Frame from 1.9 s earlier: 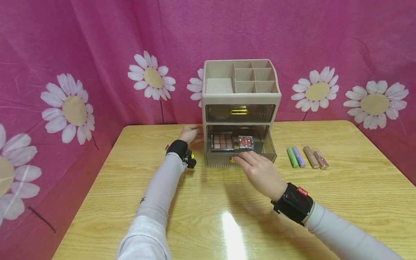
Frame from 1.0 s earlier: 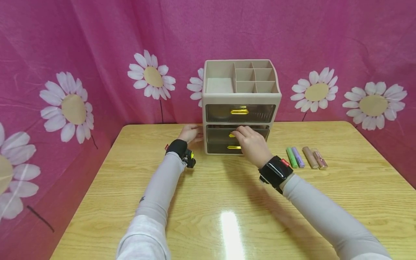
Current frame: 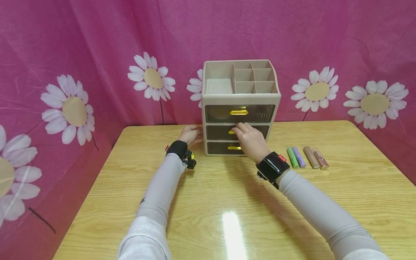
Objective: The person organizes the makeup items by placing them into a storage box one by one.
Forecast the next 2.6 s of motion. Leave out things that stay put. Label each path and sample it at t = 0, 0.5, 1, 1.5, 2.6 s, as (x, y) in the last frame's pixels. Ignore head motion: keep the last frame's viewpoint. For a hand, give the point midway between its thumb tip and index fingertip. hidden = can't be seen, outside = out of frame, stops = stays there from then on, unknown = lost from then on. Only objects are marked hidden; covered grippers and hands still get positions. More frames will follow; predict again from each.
translucent drawer with gold handle: (235, 148) (235, 148) (234, 148) (234, 149) (236, 159)
right hand: (238, 132) (232, 141) (234, 148) (235, 147) (237, 158)

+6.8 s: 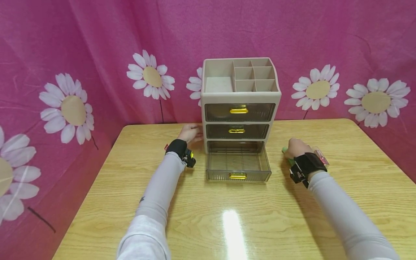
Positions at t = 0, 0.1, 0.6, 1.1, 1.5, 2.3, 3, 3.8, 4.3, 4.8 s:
green cosmetic tube: (290, 157) (290, 158) (289, 156) (264, 149) (244, 149) (229, 164) (228, 168) (228, 171) (228, 175) (228, 175)
right hand: (287, 152) (287, 153) (283, 154) (260, 148) (244, 150) (228, 162) (229, 166) (230, 166) (227, 159) (235, 145)

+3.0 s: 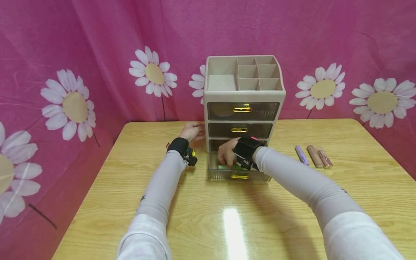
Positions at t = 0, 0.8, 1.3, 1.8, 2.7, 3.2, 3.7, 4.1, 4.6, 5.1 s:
purple cosmetic tube: (302, 155) (302, 155) (302, 155) (302, 155) (302, 155) (304, 156) (302, 155) (302, 155) (298, 151) (280, 144)
right hand: (231, 165) (232, 166) (229, 159) (238, 145) (297, 138) (298, 151) (297, 153) (298, 154) (293, 149) (276, 143)

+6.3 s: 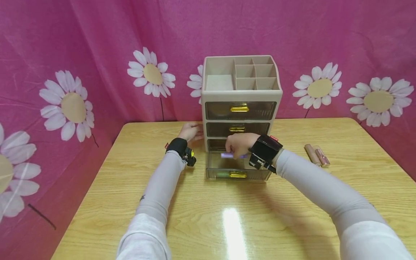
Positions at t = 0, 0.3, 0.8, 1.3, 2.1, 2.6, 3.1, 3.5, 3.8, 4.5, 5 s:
purple cosmetic tube: (233, 155) (232, 161) (230, 166) stops
right hand: (238, 153) (235, 159) (235, 163) (233, 164) (223, 160) (224, 151) (254, 139) (291, 129) (304, 135) (308, 150) (306, 151)

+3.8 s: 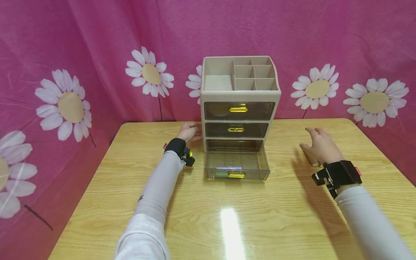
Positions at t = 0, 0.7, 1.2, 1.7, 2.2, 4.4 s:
tan cosmetic tube: (310, 157) (309, 153) (307, 153) (306, 145) (302, 126) (230, 160)
right hand: (302, 136) (306, 150) (304, 151) (301, 143) (298, 123) (230, 157)

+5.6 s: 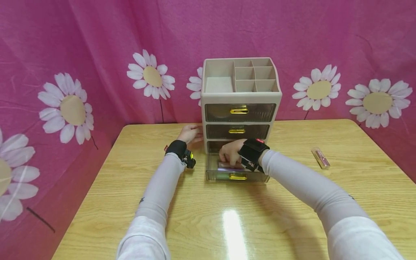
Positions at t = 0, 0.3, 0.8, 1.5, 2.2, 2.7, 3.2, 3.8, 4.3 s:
clear pink lipstick: (321, 159) (321, 159) (321, 159) (321, 159) (321, 159) (321, 156) (320, 157) (319, 137) (296, 119)
right hand: (232, 162) (232, 162) (221, 149) (273, 135) (318, 143) (317, 158) (316, 158) (315, 141) (296, 125)

